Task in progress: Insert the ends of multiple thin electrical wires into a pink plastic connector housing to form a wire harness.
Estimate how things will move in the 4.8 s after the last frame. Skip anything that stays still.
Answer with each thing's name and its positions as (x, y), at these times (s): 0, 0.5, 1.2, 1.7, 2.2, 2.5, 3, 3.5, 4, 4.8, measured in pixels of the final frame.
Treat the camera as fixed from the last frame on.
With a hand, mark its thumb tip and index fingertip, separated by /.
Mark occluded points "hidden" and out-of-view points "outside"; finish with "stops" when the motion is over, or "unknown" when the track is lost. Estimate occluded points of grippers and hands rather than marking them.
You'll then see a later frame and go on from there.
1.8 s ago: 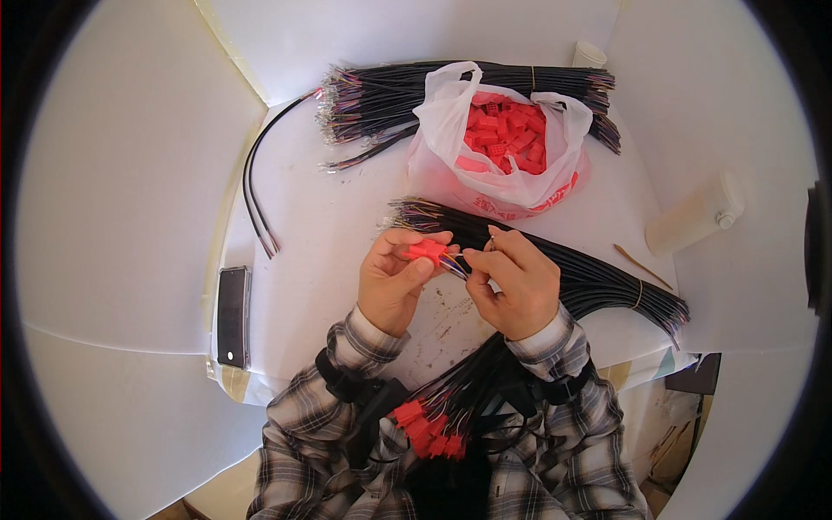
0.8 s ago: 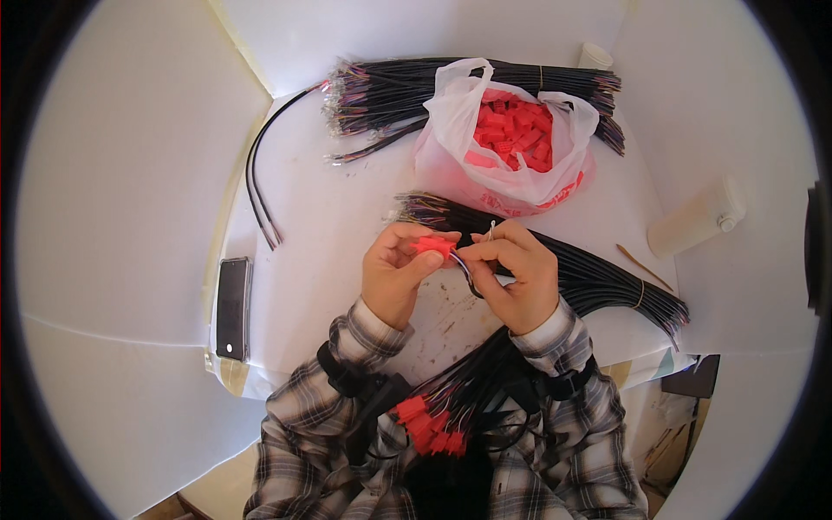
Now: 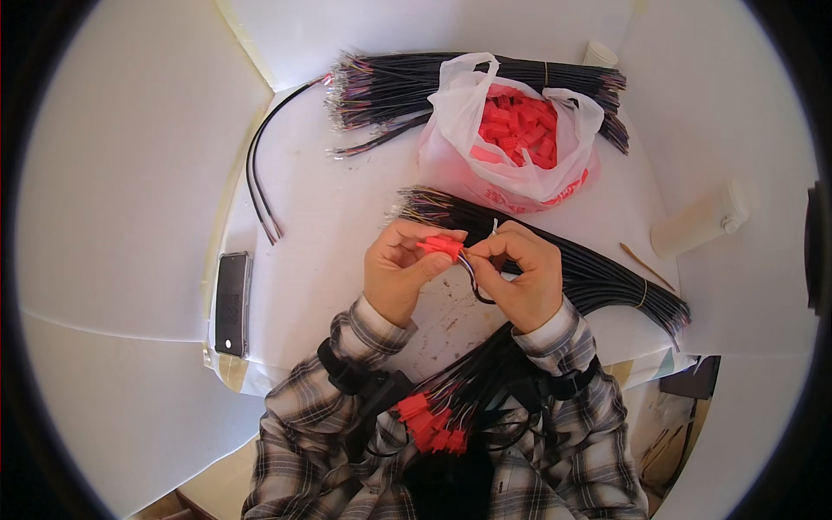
pink connector housing: (441, 246) (442, 245) (443, 248) (429, 244) (418, 252) (414, 251) (415, 244) (432, 240) (429, 235) (432, 241)
black multi-wire cable: (478, 294) (478, 296) (476, 296) (472, 292) (457, 300) (465, 299) (464, 297) (473, 292) (473, 288) (466, 282)
left hand: (445, 258)/(435, 233) (444, 257)/(435, 232) (444, 255)/(436, 236) (429, 247)/(426, 226) (441, 255)/(438, 242) (438, 253)/(436, 245) (434, 246)/(437, 225) (430, 249)/(431, 219) (422, 240)/(428, 217) (432, 247)/(430, 232)
right hand: (475, 259)/(477, 254) (475, 263)/(477, 258) (474, 266)/(476, 259) (464, 267)/(482, 230) (449, 282)/(460, 247) (456, 272)/(463, 262) (457, 269)/(461, 266) (475, 254)/(476, 242) (476, 252)/(477, 236) (475, 266)/(470, 248)

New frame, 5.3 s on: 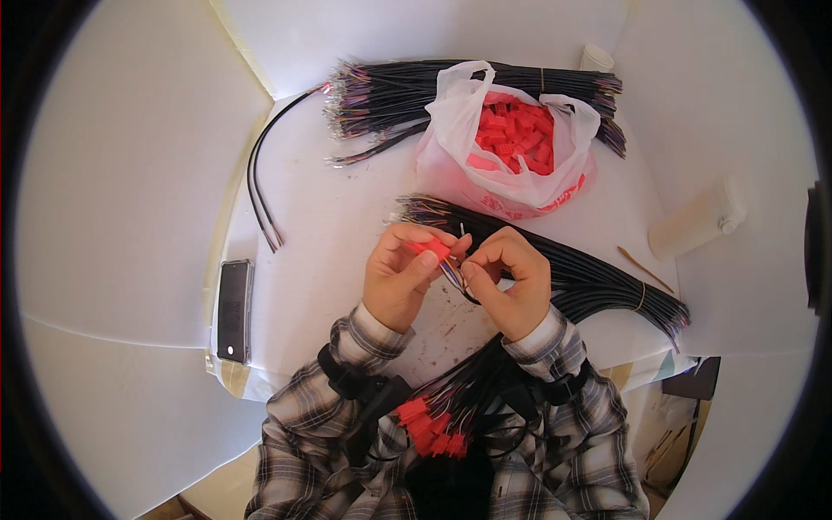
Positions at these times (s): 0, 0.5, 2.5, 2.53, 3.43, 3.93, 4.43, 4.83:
left hand: (429, 254)/(430, 236) (442, 265)/(437, 242) (440, 269)/(435, 241) (439, 269)/(435, 241) (433, 262)/(434, 238) (442, 263)/(441, 240) stops

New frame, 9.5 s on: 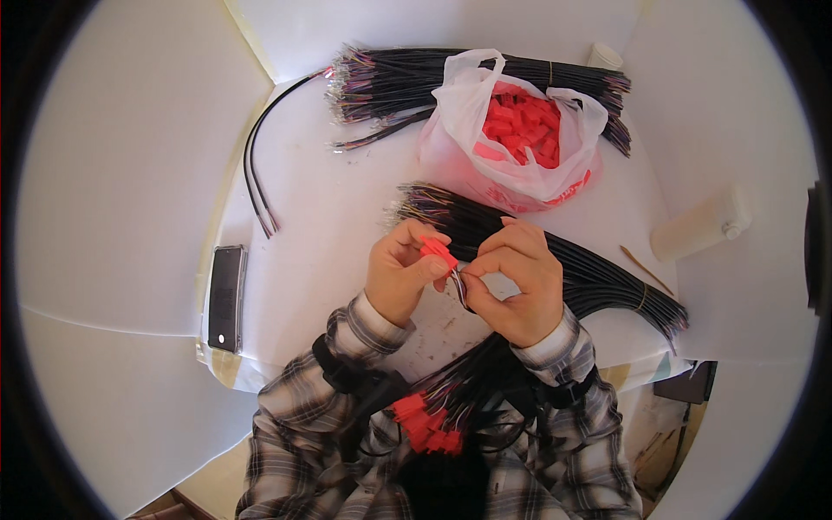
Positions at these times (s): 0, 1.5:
pink connector housing: (438, 253) (402, 375)
black multi-wire cable: (467, 307) (509, 355)
left hand: (443, 259)/(441, 243) (268, 203)/(313, 202)
right hand: (478, 279)/(482, 273) (463, 370)/(459, 363)

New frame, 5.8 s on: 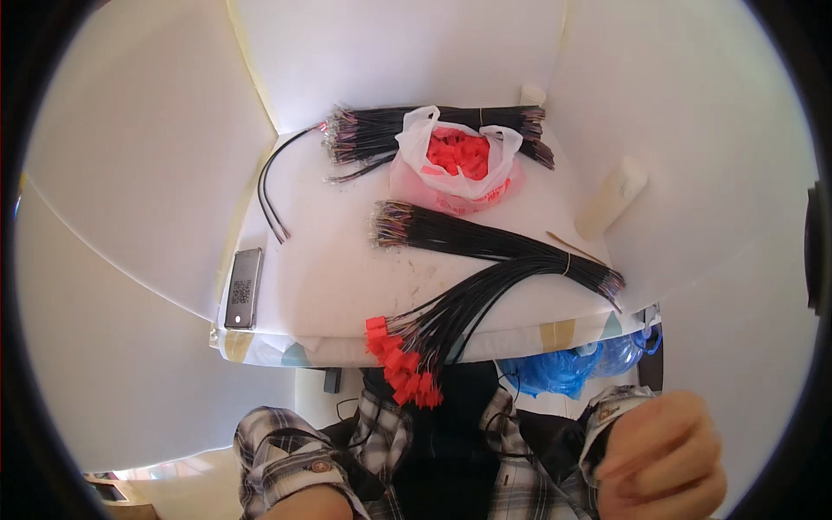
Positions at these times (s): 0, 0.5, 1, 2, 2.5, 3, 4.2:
pink connector housing: hidden hidden hidden hidden (468, 160) (410, 240) (340, 212)

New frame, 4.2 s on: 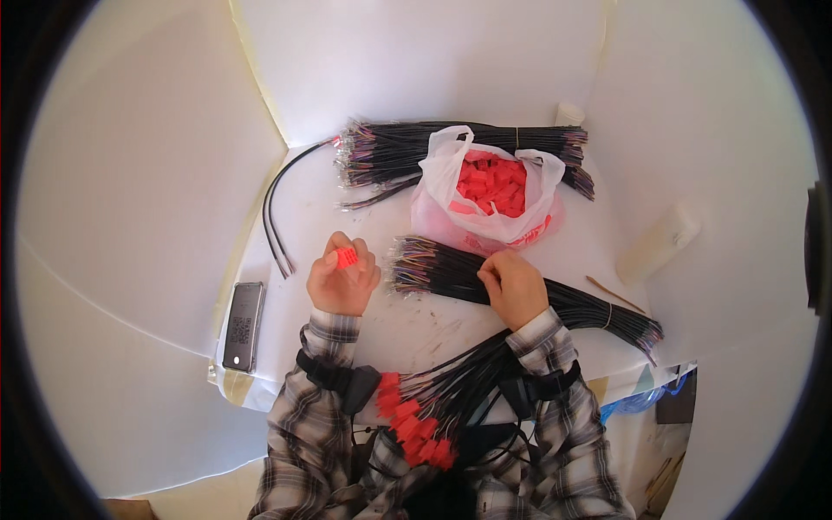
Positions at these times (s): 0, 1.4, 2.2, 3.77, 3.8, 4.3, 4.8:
pink connector housing: (346, 257) (406, 299) stops
left hand: (332, 252)/(346, 253) (426, 298)/(429, 294) (429, 300)/(434, 296) (426, 298)/(425, 297) stops
right hand: (487, 273)/(493, 270) (437, 311)/(438, 310) (448, 299)/(440, 296) stops

